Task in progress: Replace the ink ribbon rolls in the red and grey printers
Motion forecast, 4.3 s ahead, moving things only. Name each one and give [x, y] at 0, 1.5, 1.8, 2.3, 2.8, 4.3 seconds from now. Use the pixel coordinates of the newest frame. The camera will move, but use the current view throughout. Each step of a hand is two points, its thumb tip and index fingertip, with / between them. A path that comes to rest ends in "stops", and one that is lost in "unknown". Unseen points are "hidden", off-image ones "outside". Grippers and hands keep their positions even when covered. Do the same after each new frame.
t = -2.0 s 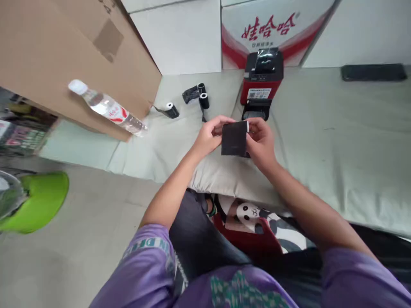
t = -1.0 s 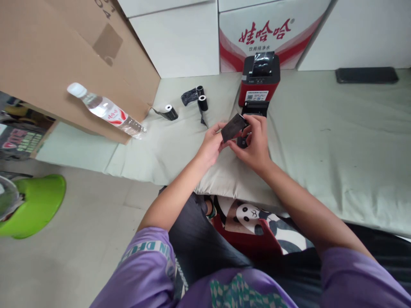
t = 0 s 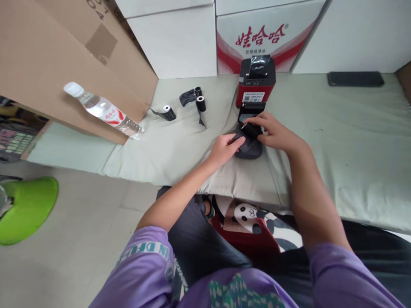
left hand: [247, 137]/[241, 147] [255, 147]/[259, 161] [257, 151]/[261, 167] [233, 135]/[238, 136] [229, 144]/[244, 130] [230, 142]/[241, 133]
right hand: [258, 139]/[242, 124] [267, 106]/[261, 106] [252, 122]/[253, 118] [253, 121]/[254, 116] [251, 123]/[247, 119] [247, 128]/[245, 121]

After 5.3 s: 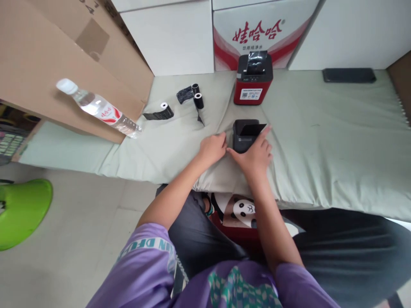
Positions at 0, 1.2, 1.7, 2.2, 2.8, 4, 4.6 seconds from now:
small grey printer: [247, 136] [293, 102] stops
red printer with black lid: [253, 80] [253, 80] [255, 91] [253, 127] stops
left hand: [224, 145]/[223, 142] [231, 98]/[228, 97] unknown
right hand: [229, 147]/[266, 126] [255, 93]/[273, 79] [249, 114]/[267, 92] [247, 151]/[266, 124] [250, 152]/[259, 131] [250, 152]/[257, 133] [251, 151]/[256, 134]

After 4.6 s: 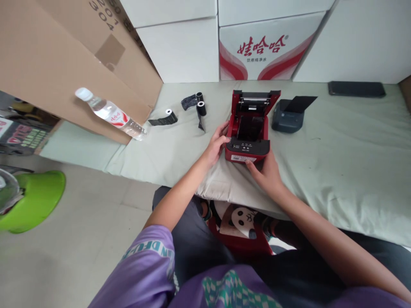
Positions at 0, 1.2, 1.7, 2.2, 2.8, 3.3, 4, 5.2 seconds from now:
black ink ribbon roll: [250, 128] hidden hidden [242, 124] [261, 127] [249, 156] [235, 140] [230, 139]
left hand: [229, 139]/[232, 121] [226, 134]/[229, 126] [227, 135]/[230, 125] [228, 135]/[231, 126] [229, 134]/[231, 125] [236, 157]/[242, 145] [231, 151]/[233, 133] [228, 141]/[229, 132]

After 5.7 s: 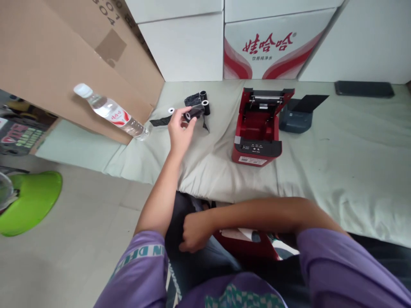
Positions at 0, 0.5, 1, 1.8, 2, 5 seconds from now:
black ink ribbon roll: [195, 113] [188, 102] [193, 107] stops
black ink ribbon roll: [206, 108] [206, 108] [206, 108] [234, 91] [260, 112] hidden
left hand: [199, 115]/[192, 109] [195, 103]/[189, 97] [197, 84]/[187, 79] [226, 93]/[225, 86] [254, 116]/[246, 108] [266, 114]/[265, 115]
right hand: [189, 249]/[190, 244] [178, 240]/[180, 236] [179, 236]/[180, 233] stops

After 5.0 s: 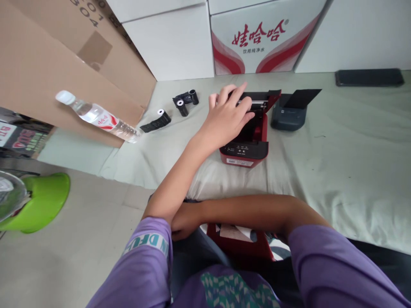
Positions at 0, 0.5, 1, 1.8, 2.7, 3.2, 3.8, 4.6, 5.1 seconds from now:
small grey printer: [288, 113] [288, 113] [288, 113] [288, 113] [289, 107] [254, 117] [251, 124] [254, 126] [252, 130]
red printer with black lid: [246, 138] [248, 136] [248, 137] [243, 73] [247, 81] stops
left hand: [250, 115]/[250, 114] [250, 142]/[253, 134] [245, 140]/[247, 124] [236, 76]/[235, 60] [234, 105]/[233, 98] [234, 112]/[237, 108] [237, 113]/[245, 106] [240, 118]/[247, 108] [241, 117]/[246, 105]

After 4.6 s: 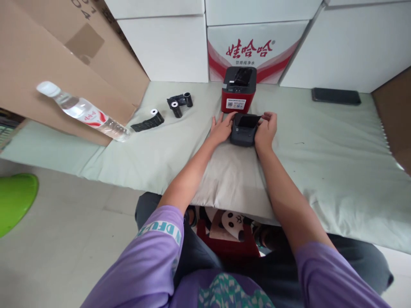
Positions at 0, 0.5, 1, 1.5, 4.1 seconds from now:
small grey printer: [244, 131] [243, 134] [238, 143] [239, 142] [240, 140]
left hand: [231, 122]/[239, 113] [233, 121]/[238, 111] [230, 143]/[244, 119] [235, 119]/[228, 125] unknown

